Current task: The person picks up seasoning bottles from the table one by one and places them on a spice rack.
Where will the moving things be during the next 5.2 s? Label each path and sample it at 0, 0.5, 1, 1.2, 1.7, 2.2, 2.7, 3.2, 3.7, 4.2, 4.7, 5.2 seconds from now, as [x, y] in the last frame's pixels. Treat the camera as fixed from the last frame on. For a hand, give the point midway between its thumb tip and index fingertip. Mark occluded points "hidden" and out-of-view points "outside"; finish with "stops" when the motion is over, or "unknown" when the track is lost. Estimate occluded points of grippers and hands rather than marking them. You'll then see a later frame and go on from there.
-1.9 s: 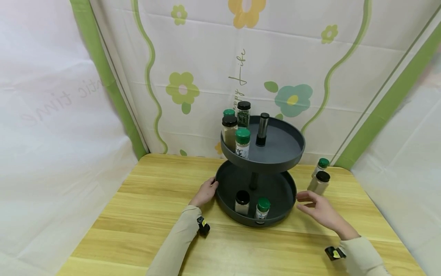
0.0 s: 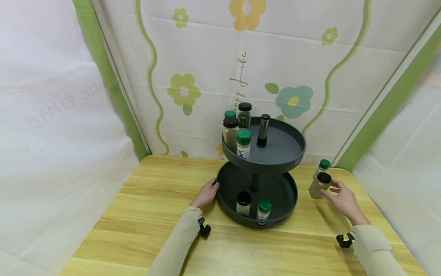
black-capped seasoning bottle: [320, 185] [320, 185] [320, 185] [320, 185] [319, 185] [320, 186] [319, 188] [316, 189] [313, 187] [305, 186] [296, 188] [289, 191]
right hand: [329, 187] [326, 184] [323, 183] [323, 182] [322, 183] [323, 185] [320, 187] [318, 188] [314, 183] [307, 188] [297, 188] [289, 191]

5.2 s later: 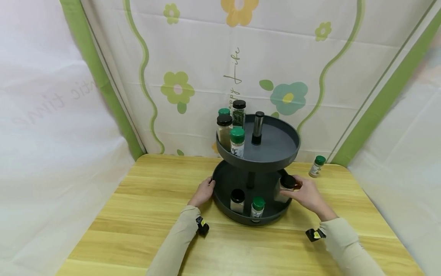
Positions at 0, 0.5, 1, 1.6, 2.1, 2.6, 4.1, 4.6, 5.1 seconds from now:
black-capped seasoning bottle: [284, 189] [280, 192] [278, 195] [277, 199] stops
right hand: [284, 189] [279, 194] [278, 198] [276, 200] [276, 200] [278, 199] [304, 190] [313, 184] [320, 179]

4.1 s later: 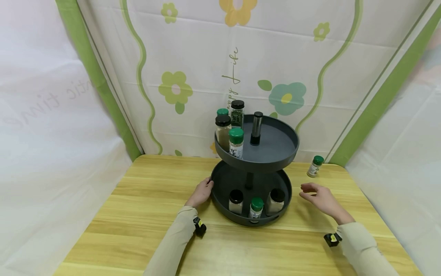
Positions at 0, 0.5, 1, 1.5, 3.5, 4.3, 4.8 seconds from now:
right hand: [302, 190] [311, 185] [318, 179] [320, 174] [318, 165] [312, 164] [308, 166]

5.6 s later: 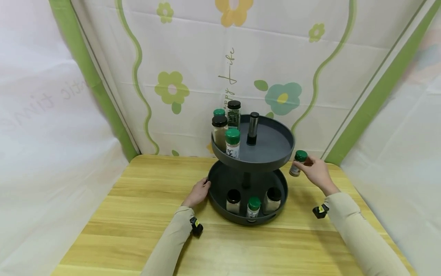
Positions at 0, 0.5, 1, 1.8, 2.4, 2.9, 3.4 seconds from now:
green-capped seasoning bottle: [298, 163] [291, 167] [288, 171] [282, 177] [282, 183] [282, 185] hidden
right hand: [299, 165] [292, 168] [287, 172] [281, 179] [282, 186] [283, 189] unknown

